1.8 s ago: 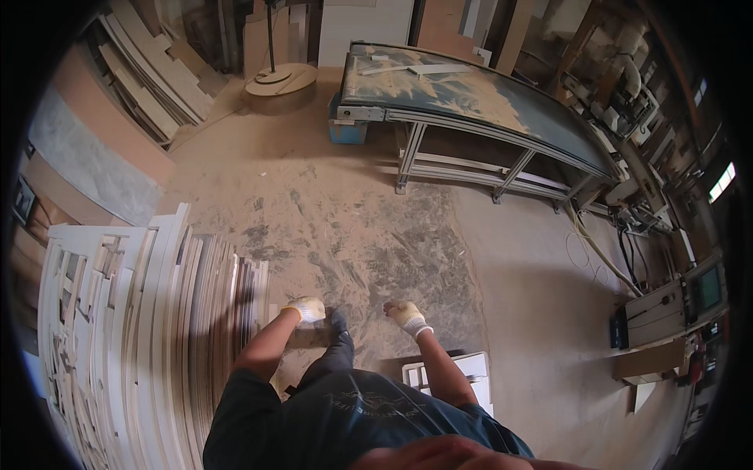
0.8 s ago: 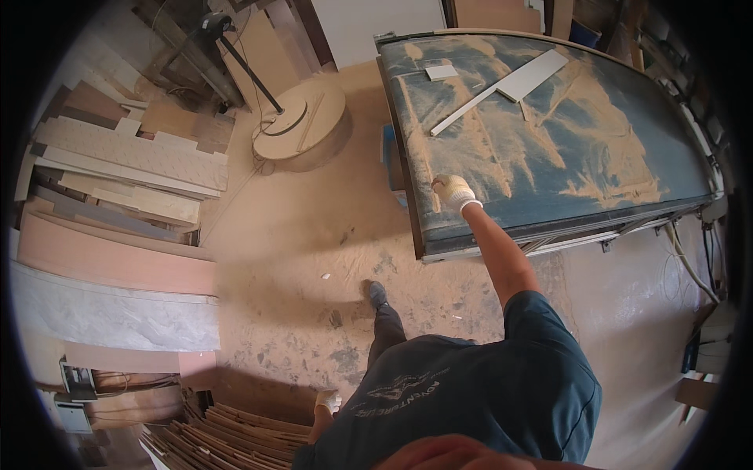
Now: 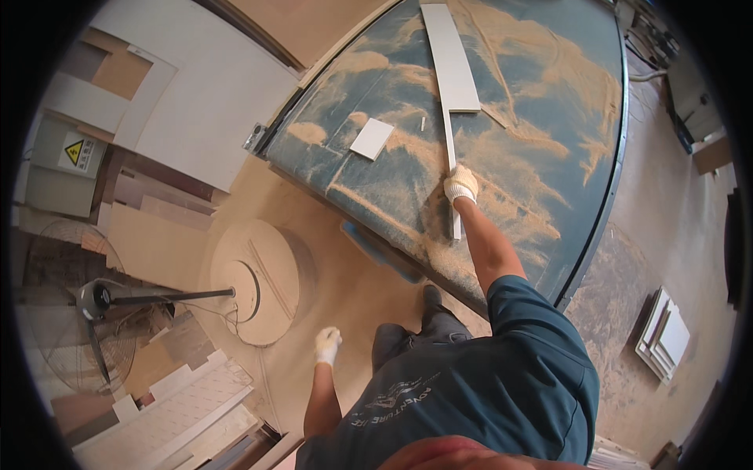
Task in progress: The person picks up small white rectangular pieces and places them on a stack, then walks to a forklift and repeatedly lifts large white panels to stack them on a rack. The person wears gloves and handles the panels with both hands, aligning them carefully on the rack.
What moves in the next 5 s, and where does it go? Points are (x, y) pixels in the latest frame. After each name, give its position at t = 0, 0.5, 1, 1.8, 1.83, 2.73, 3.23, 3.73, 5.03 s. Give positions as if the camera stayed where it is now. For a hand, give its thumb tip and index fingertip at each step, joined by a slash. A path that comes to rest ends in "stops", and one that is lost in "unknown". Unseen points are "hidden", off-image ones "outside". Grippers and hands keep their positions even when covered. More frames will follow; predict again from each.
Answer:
long white panel offcut with a narrow tail: (454, 80) (496, 177) (488, 190) (496, 209) (497, 211) (495, 235) (489, 242) (532, 323) hidden
small white rectangular piece: (372, 139) (373, 137) (421, 117) (417, 174) (413, 184) (455, 209) (455, 212) (436, 206) (668, 414)
thin wooden strip: (497, 120) (497, 120) (497, 120) (497, 120) (497, 120) (401, 187) (429, 196) (446, 183) (682, 407)
left hand: (339, 331)/(338, 331) (382, 160)/(365, 133) (420, 121)/(424, 114) (413, 178)/(417, 172) (413, 185)/(416, 176) (391, 191)/(388, 178) (446, 208)/(427, 185) (464, 207)/(443, 186) (683, 417)/(677, 427)
right hand: (451, 178)/(455, 175) (483, 360)/(499, 359) (421, 352)/(425, 361) (451, 334)/(456, 342) (452, 336)/(458, 344) (452, 365)/(458, 371) (438, 372)/(443, 381) (473, 415)/(475, 414) outside

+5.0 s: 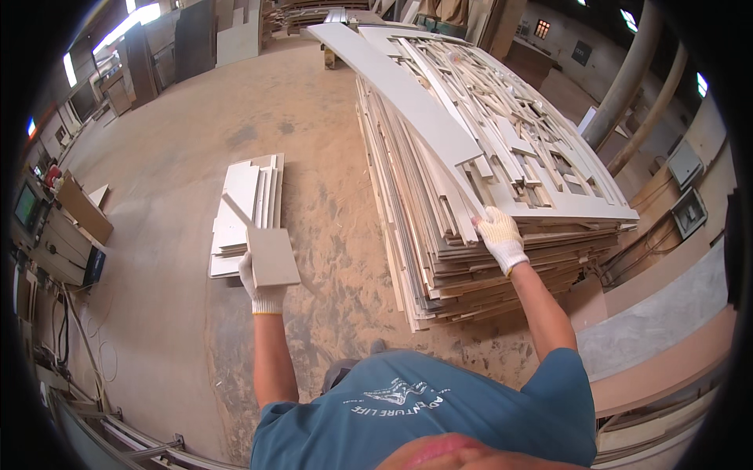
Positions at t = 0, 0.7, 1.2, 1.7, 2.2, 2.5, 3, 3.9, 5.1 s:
long white panel offcut with a narrow tail: (418, 109) (417, 91) (413, 94) (417, 93) (417, 93) (417, 93) (417, 93) (417, 93) hidden
small white rectangular piece: (273, 257) (222, 219) (284, 172) (408, 160) (467, 202) (468, 202) (483, 231) (441, 142) hidden
thin wooden strip: (247, 224) (214, 195) (293, 154) (413, 111) (420, 134) (443, 151) (442, 161) hidden hidden
left hand: (245, 250)/(266, 230) (208, 201)/(221, 194) (279, 149)/(300, 151) (396, 128)/(414, 136) (425, 126)/(427, 130) (445, 140)/(441, 143) (454, 158)/(445, 157) (306, 239)/(306, 243) (131, 260)/(138, 257)
right hand: (472, 218)/(482, 219) (437, 143)/(449, 147) (421, 179)/(439, 167) (391, 163)/(429, 146) (475, 190)/(481, 184) (461, 206)/(481, 200) (478, 237)/(501, 227) (435, 145)/(447, 145) (137, 257)/(140, 271)

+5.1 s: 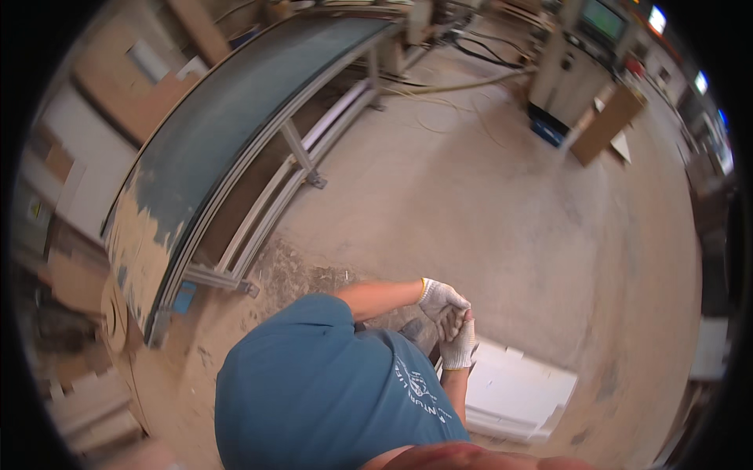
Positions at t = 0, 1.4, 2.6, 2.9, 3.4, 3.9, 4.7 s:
small wooden scraper block: hidden (336, 15) (336, 15) (339, 17) (318, 40) (283, 73) (205, 168)
left hand: (467, 309)/(465, 326) (387, 170)/(385, 176) (313, 107)/(316, 114) (314, 108)/(320, 110) (324, 92)/(331, 99) (321, 108)/(325, 109) (367, 239)/(369, 233)
right hand: (471, 316)/(456, 303) (459, 98)/(460, 102) (332, 24)/(334, 21) (332, 21)/(336, 22) (326, 44)/(320, 44) (280, 81)/(276, 82) (206, 173)/(209, 174)

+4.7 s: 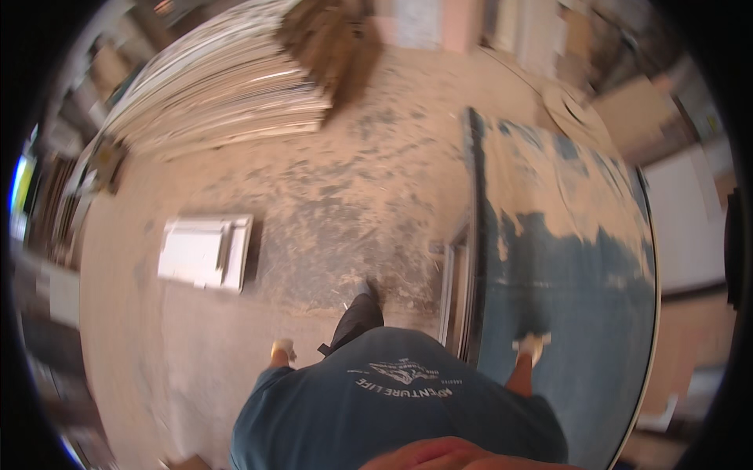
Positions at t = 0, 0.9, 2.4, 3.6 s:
small wooden scraper block: (532, 341) (513, 213) (540, 146) (518, 184)
left hand: (296, 339)/(299, 346) (350, 113)/(349, 115) (504, 66)/(502, 66) (556, 92)/(554, 91)
right hand: (531, 335)/(530, 335) (500, 217)/(502, 231) (537, 156)/(531, 163) (523, 189)/(516, 197)

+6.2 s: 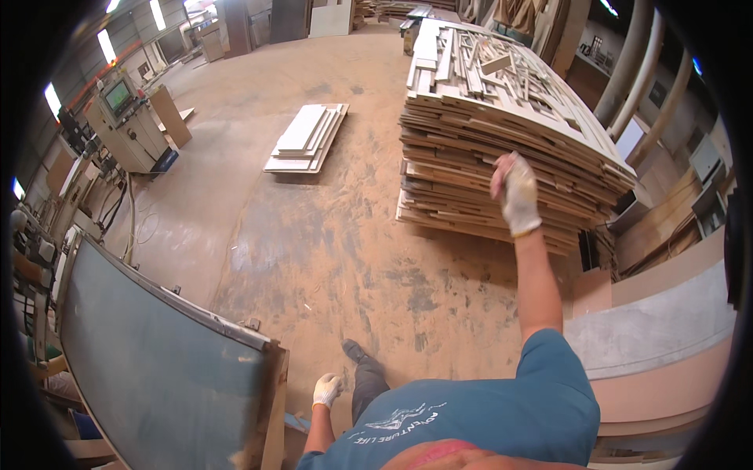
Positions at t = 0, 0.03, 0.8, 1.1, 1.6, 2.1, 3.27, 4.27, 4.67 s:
white knit work gloves: hidden hidden hidden hidden hidden hidden (157, 120) (147, 110) (120, 123)
left hand: (338, 382)/(340, 381) (335, 372)/(338, 371) (276, 196)/(285, 198) (211, 182)/(220, 181) (183, 196)/(186, 199) (175, 216)/(175, 222) (142, 137)/(147, 139) (147, 109)/(150, 109) (119, 122)/(121, 124)
right hand: (505, 169)/(499, 176) (480, 180)/(476, 187) (288, 211)/(288, 218) (227, 186)/(229, 193) (204, 169)/(206, 175) (199, 150)/(202, 151) (156, 116)/(155, 118) (149, 103)/(145, 110) (140, 111)/(138, 114)

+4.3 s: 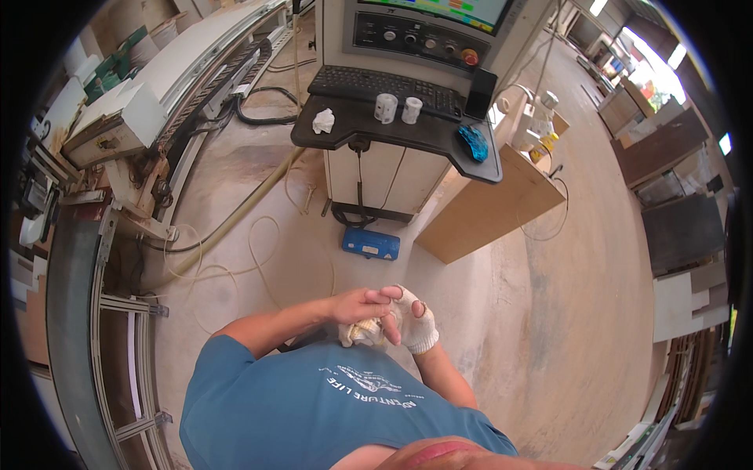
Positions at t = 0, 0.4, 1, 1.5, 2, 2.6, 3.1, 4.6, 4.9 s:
white knit work gloves: (367, 331) (221, 201) (347, 103) hidden hidden hidden hidden hidden hidden
crumpled white tissue: (324, 121) (324, 121) (412, 257) (400, 429) hidden hidden hidden hidden hidden
left hand: (389, 310)/(389, 330) (205, 205)/(217, 213) (358, 103)/(350, 92) (451, 325)/(452, 317) (432, 357)/(431, 353) (510, 409)/(506, 408) (509, 395)/(506, 393) (536, 248)/(526, 247) (525, 209)/(515, 208)
right hand: (424, 305)/(383, 290) (390, 223)/(379, 204) (406, 258)/(405, 261) (399, 424)/(404, 424) unknown

